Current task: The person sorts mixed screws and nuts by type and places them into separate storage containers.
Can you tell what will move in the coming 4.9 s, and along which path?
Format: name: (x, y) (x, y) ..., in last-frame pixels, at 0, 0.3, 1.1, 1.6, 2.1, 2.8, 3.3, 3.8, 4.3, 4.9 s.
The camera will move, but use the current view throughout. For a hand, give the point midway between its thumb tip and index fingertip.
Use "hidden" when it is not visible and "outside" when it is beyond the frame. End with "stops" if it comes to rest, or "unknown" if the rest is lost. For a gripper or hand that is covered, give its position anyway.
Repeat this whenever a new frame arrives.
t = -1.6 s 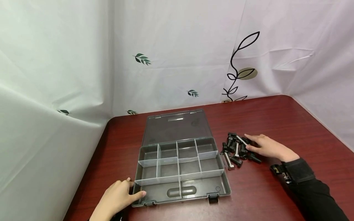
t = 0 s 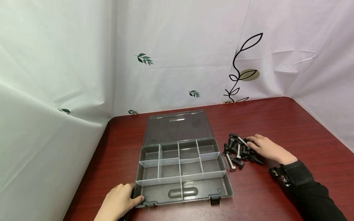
short black bolt: hidden hidden (248, 142) (248, 142) (248, 140) (242, 137) (230, 137) (218, 138) (207, 141) (196, 146)
right hand: (246, 143) (247, 142) (248, 145) (249, 144) (248, 142) (243, 139) (231, 141) (220, 142) (210, 143) (196, 147)

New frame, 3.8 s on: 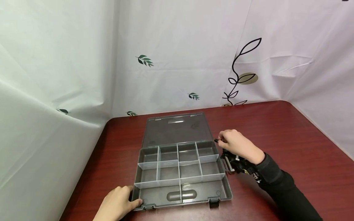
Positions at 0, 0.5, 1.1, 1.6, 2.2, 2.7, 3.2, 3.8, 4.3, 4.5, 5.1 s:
short black bolt: (217, 141) (206, 143) (196, 148) (183, 150) (169, 153) (169, 154) (171, 155) stops
right hand: (219, 144) (209, 146) (196, 149) (184, 150) (170, 154) (167, 151) (165, 151) (163, 145) (172, 140) (174, 139) (186, 135)

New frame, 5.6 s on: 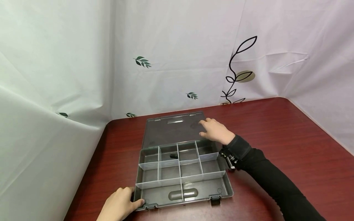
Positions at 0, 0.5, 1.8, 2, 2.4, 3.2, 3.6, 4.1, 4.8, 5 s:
short black bolt: hidden hidden (232, 135) (232, 135) (231, 135) (232, 132) (225, 131) (217, 133) (206, 138) (205, 138)
right hand: (198, 130) (211, 130) (231, 136) (232, 136) (232, 135) (234, 134) (227, 134) (219, 136) (209, 140) (207, 140)

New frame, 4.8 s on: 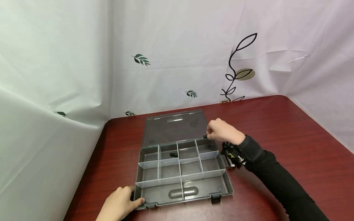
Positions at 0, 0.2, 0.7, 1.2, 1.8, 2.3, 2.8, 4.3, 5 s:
short black bolt: (206, 136) (205, 137) (198, 136) (190, 140) (180, 144) (172, 147) (168, 150) (168, 158) (168, 158)
right hand: (209, 138) (207, 139) (200, 138) (191, 143) (181, 146) (171, 145) (168, 148) (177, 138) (191, 133)

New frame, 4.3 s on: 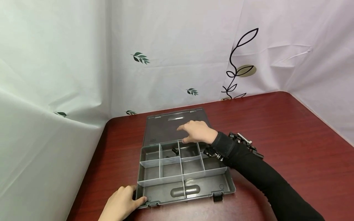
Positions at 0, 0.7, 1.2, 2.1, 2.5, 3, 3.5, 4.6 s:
short black bolt: hidden hidden hidden (230, 137) (230, 136) (230, 136) (229, 135) (224, 127)
right hand: (177, 137) (191, 131) (203, 127) (229, 132) (231, 133) (230, 133) (230, 133) (223, 128)

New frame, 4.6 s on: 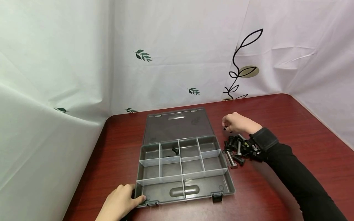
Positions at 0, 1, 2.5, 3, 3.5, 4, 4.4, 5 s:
short black bolt: (226, 128) (210, 129) (189, 136) (183, 139) (177, 141) (170, 144) (169, 146) (172, 154)
right hand: (225, 129) (208, 131) (187, 138) (181, 141) (175, 144) (168, 146) (166, 147) (163, 145)

